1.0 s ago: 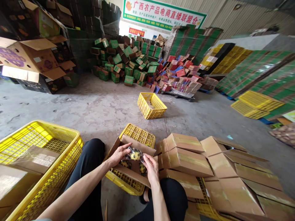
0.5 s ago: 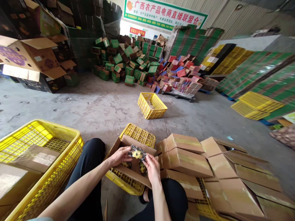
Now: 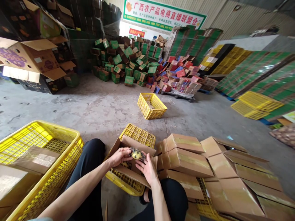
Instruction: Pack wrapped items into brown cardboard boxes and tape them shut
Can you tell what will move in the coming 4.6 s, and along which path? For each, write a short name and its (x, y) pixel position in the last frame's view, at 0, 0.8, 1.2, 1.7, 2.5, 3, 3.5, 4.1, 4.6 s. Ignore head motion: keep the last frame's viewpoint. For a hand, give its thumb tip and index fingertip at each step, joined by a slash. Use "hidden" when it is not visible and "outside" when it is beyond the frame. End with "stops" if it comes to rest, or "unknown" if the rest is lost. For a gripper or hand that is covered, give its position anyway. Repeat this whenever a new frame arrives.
yellow fruit in patterned plastic wrapper: (137, 155) (134, 158) (134, 158) (136, 157) (136, 157) (136, 156) (135, 159) (131, 162) (131, 162)
left hand: (132, 151)/(134, 151) (132, 153)/(132, 145) (132, 154)/(133, 145) (132, 153)/(134, 149) (132, 158)/(134, 146) (133, 157)/(135, 153) (133, 154)/(135, 153) (133, 154)/(135, 157) (133, 154)/(135, 161)
right hand: (147, 154)/(142, 152) (141, 163)/(140, 154) (142, 157)/(140, 152) (141, 160)/(141, 158) (140, 158)/(140, 153) (139, 159)/(139, 152) (141, 157)/(136, 155) (141, 157)/(139, 156) (141, 158)/(139, 158)

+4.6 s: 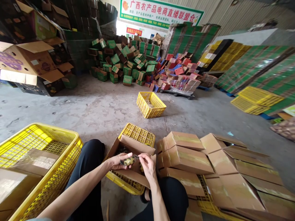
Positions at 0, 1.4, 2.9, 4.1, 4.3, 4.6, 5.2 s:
yellow fruit in patterned plastic wrapper: (130, 161) (137, 154) (135, 154) (135, 155) (137, 153) (131, 155) (133, 158)
left hand: (132, 153)/(134, 160) (132, 153)/(136, 153) (132, 155)/(134, 152) (128, 145)/(132, 148) (128, 146)/(132, 149) (128, 146)/(131, 147) (131, 153)/(133, 149)
right hand: (140, 157)/(138, 157) (138, 157)/(139, 153) (140, 158)/(139, 153) (139, 156)/(138, 153) (140, 156)/(138, 153) (132, 162)/(130, 158) (140, 156)/(138, 152)

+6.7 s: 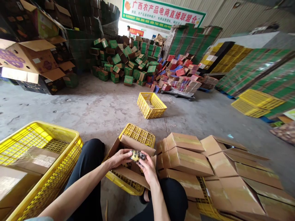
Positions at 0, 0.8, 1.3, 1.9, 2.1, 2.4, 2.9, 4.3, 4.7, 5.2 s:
left hand: (132, 153)/(134, 150) (132, 154)/(133, 150) (131, 149)/(131, 152) (132, 151)/(134, 150) (131, 149)/(133, 148) (131, 152)/(132, 148) (132, 155)/(131, 142) (133, 156)/(135, 153) stops
right hand: (140, 158)/(142, 151) (140, 158)/(140, 153) (140, 158)/(139, 154) (141, 157)/(139, 154) (138, 160)/(137, 155) (141, 160)/(139, 154) (140, 157)/(139, 153) (138, 158)/(137, 152) (140, 156)/(140, 150) (142, 155)/(141, 150)

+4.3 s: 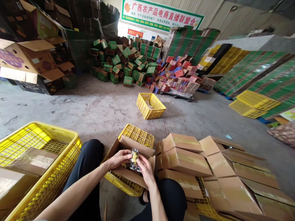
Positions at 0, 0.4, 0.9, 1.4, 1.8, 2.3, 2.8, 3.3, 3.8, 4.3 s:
right hand: (137, 158)/(136, 152) (139, 157)/(139, 150) (141, 156)/(140, 151) (138, 158)/(138, 158) (140, 157)/(140, 155) (139, 157)/(137, 154) (142, 155)/(137, 152) (138, 158)/(138, 153) (139, 157)/(143, 148) (139, 157)/(138, 154)

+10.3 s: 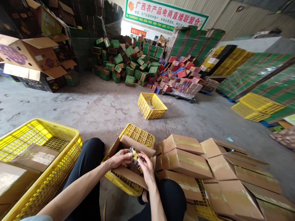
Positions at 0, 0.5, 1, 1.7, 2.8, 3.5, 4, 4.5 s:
right hand: (139, 158)/(138, 155) (137, 160)/(140, 149) (140, 157)/(141, 152) (142, 156)/(142, 155) (143, 155)/(140, 158) (137, 158)/(136, 155) (141, 157)/(139, 155) (141, 157)/(143, 149)

